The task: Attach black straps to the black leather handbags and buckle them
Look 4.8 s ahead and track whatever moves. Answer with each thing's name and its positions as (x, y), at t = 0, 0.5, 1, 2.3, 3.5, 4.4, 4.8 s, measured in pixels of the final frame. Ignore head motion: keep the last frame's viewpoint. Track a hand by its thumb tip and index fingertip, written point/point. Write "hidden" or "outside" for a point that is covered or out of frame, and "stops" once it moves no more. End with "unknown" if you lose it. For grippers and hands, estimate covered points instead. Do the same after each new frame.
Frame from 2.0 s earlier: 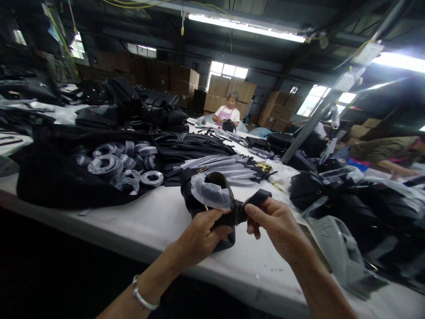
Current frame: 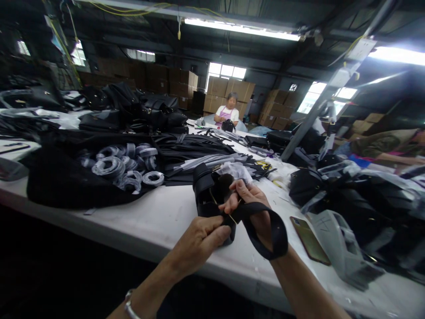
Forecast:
black leather handbag: (212, 204) (213, 209) (212, 210) (212, 208) (219, 208) stops
black strap with gold buckle: (240, 213) (230, 216) (228, 213) (227, 207) (242, 184) (234, 180) (239, 180)
left hand: (229, 227)/(220, 246) (177, 276)/(167, 302) (159, 297)/(159, 318) (219, 223)/(221, 235) (240, 243)/(246, 254) (247, 280)/(249, 300) (226, 195)/(228, 188)
right hand: (238, 179)/(233, 187) (242, 171)/(240, 181) (230, 176)/(226, 184) (237, 173)/(228, 177) (244, 223)/(240, 226) (254, 255)/(247, 251) (255, 246)/(249, 245)

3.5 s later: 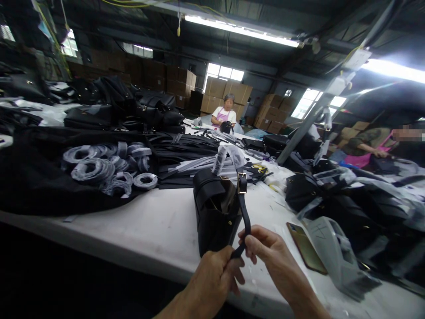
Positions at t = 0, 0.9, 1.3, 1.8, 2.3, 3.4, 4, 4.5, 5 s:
black strap with gold buckle: (242, 191) (234, 187) (241, 188) (251, 197) (250, 193) (249, 189) (250, 192) (247, 197) (240, 184)
left hand: (239, 256)/(245, 268) (248, 300)/outside (226, 205)/(228, 196) (245, 200)/(251, 206) (231, 218)/(237, 212) (233, 227)/(234, 216) (231, 214)/(236, 218) (229, 219)/(232, 214) (233, 222)/(232, 220)
right hand: (245, 235)/(240, 238) (258, 276)/(249, 269) (260, 267)/(252, 264) (280, 208)/(262, 215) (249, 185)/(238, 193) (263, 210)/(260, 207) (247, 224)/(247, 220) (242, 221)/(234, 215) (236, 209)/(236, 213)

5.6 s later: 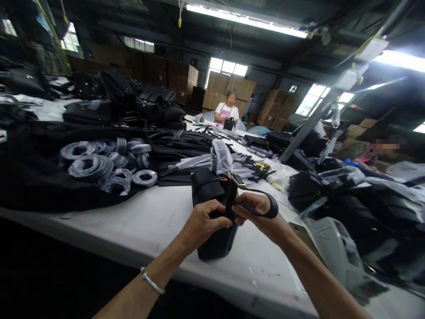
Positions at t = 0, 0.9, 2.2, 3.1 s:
black leather handbag: (214, 214) (215, 219) (209, 222) (213, 223)
black strap with gold buckle: (239, 183) (234, 191) (230, 183) (228, 190)
left hand: (229, 222)/(229, 221) (229, 215)/(223, 219) (229, 206)/(229, 212) (229, 204)/(227, 215)
right hand: (232, 206)/(233, 209) (227, 209)/(233, 214) (235, 217)/(228, 213) (226, 275)/(222, 273)

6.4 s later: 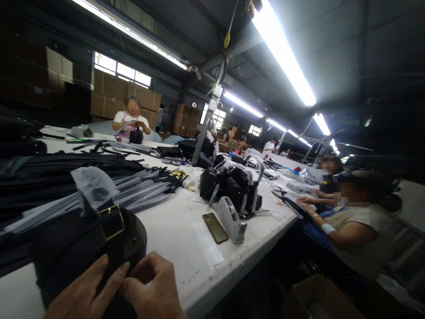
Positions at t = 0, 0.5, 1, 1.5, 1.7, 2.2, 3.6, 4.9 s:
black leather handbag: (86, 261) (87, 248) (82, 268) (93, 280) (92, 279) (87, 284) (89, 267) (99, 268)
black strap with gold buckle: (112, 226) (109, 233) (109, 235) (111, 234) (119, 228) (123, 232) (126, 236) (126, 231)
right hand: (119, 286)/(130, 286) (109, 293)/(130, 275) (117, 282)/(128, 276) (123, 280)/(134, 274) (125, 275)/(134, 272) (128, 276)/(131, 273) (127, 283)/(137, 276) unknown

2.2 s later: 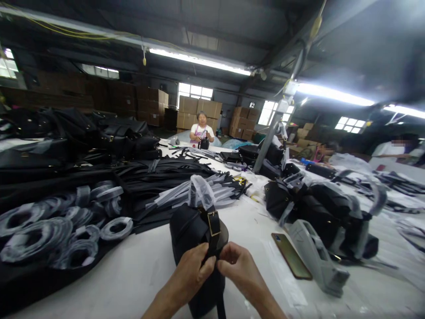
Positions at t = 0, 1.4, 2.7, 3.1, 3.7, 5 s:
black leather handbag: (198, 255) (197, 244) (204, 249) (201, 248) (198, 252) (194, 261)
black strap with gold buckle: (214, 226) (216, 230) (217, 227) (218, 231) (221, 233) (216, 228)
left hand: (213, 258)/(217, 260) (217, 259)/(222, 266) (223, 256)/(223, 256) (223, 261)/(223, 256) (221, 230)/(226, 225) (219, 232)/(222, 239)

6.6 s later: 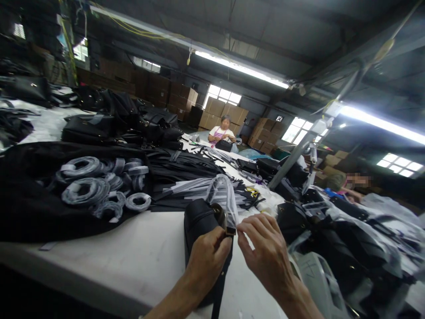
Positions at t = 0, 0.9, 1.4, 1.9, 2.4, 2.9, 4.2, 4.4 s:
black leather handbag: (207, 248) (204, 248) (205, 249) (209, 249) (207, 238) (209, 231) (213, 232) (213, 232)
black strap with gold buckle: (230, 229) (234, 231) (243, 245) (246, 254) (226, 235) (218, 219) (221, 215) (221, 215)
clear plastic strip: hidden hidden hidden hidden (288, 299) (285, 291) (309, 317) (303, 299)
left hand: (229, 239)/(232, 248) (236, 222)/(240, 222) (257, 268)/(252, 259) (194, 274)/(195, 244) (194, 264)/(190, 235) (191, 255)/(190, 233) (186, 250)/(183, 236) (195, 270)/(194, 263)
right hand: (240, 232)/(235, 236) (242, 223)/(235, 222) (211, 181)/(208, 185) (237, 232)/(238, 235) (214, 289)/(219, 264) (281, 289)/(278, 291) (306, 313)/outside (300, 318)/outside

